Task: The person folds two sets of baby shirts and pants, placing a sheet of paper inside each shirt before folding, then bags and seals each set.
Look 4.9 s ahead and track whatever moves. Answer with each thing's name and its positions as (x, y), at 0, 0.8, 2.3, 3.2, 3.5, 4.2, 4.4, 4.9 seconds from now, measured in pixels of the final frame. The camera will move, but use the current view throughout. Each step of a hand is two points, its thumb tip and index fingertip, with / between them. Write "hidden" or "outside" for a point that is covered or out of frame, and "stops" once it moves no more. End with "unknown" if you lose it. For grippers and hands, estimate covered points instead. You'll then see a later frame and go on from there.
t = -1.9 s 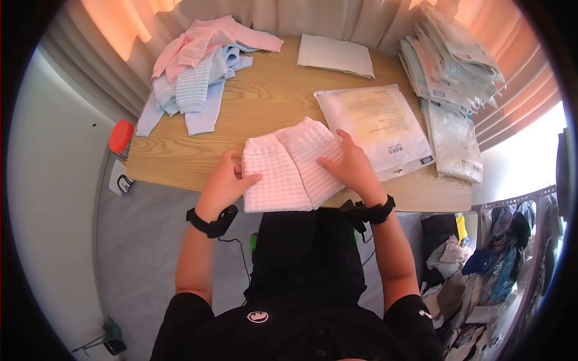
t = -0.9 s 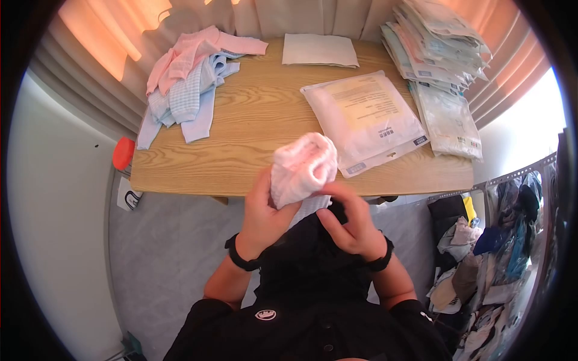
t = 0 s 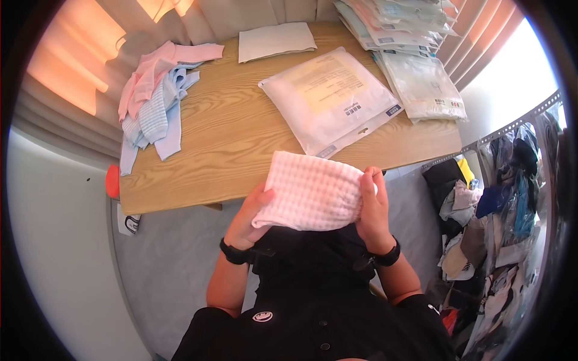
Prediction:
pink quilted baby pants: (313, 192) (350, 166) (357, 160) (339, 161) (340, 160) (344, 135) (349, 125) (350, 130)
frosted plastic bag with folded shirt: (330, 99) (330, 99) (344, 101) (325, 125) (327, 124) (328, 117) (325, 110) (327, 116)
left hand: (270, 191)/(285, 178) (332, 147)/(337, 135) (338, 125)/(345, 112) (307, 169)/(309, 146) (328, 162)/(323, 140) (326, 161)/(326, 134) (351, 178)/(352, 150) (335, 178)/(344, 168)
right hand: (365, 174)/(361, 177) (366, 187)/(363, 161) (376, 147)/(365, 138) (352, 139)/(346, 141) (359, 136)/(351, 138) (373, 114)/(362, 111) (368, 102)/(364, 108) (369, 104)/(360, 103)

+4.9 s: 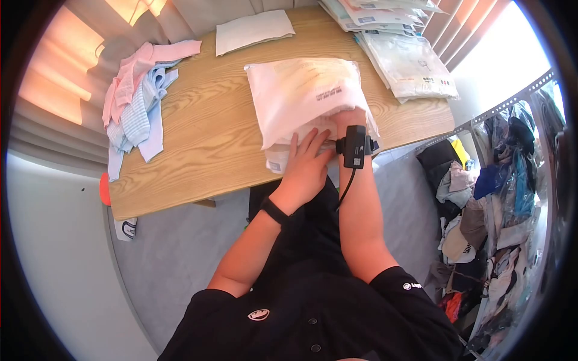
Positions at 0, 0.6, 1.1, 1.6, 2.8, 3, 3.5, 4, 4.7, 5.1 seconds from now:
pink quilted baby pants: (332, 113) (333, 119) (326, 111) (330, 129) (344, 134) (347, 135) (346, 135) (330, 129) (349, 134) hidden
frosted plastic bag with folded shirt: (309, 101) (315, 97) (322, 91) (322, 105) (335, 108) (335, 106) (336, 104) (334, 100) (326, 102) (321, 104)
left hand: (320, 165)/(329, 154) (315, 116)/(316, 104) (327, 124)/(334, 108) (314, 127)/(321, 110) (327, 120)/(324, 110) (335, 124)/(330, 110) (346, 121)/(333, 109) (324, 107)/(318, 98) (303, 122)/(313, 106) (310, 130)/(323, 116)
right hand: (352, 85)/(342, 84) (355, 94)/(344, 95) (362, 90)/(346, 88) (362, 94)/(346, 87) (351, 118)/(349, 108) (359, 114)/(357, 102) (354, 126)/(346, 120) (337, 106)/(332, 97) (289, 120)/(289, 105) unknown

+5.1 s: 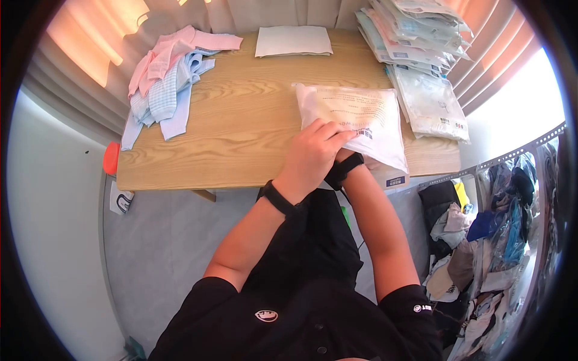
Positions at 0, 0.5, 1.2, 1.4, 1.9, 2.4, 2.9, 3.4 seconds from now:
pink quilted baby pants: hidden hidden hidden (365, 143) (328, 131) (327, 152) hidden hidden
frosted plastic bag with folded shirt: (352, 125) (344, 122) (342, 118) (343, 123) (350, 123) (337, 123) (337, 122) (337, 140)
left hand: (338, 145)/(352, 135) (322, 142)/(340, 130) (316, 141)/(332, 123) (322, 112)/(330, 95) (330, 91)/(340, 78) (307, 143)/(314, 117) (293, 156)/(308, 138) (297, 205)/(312, 180)

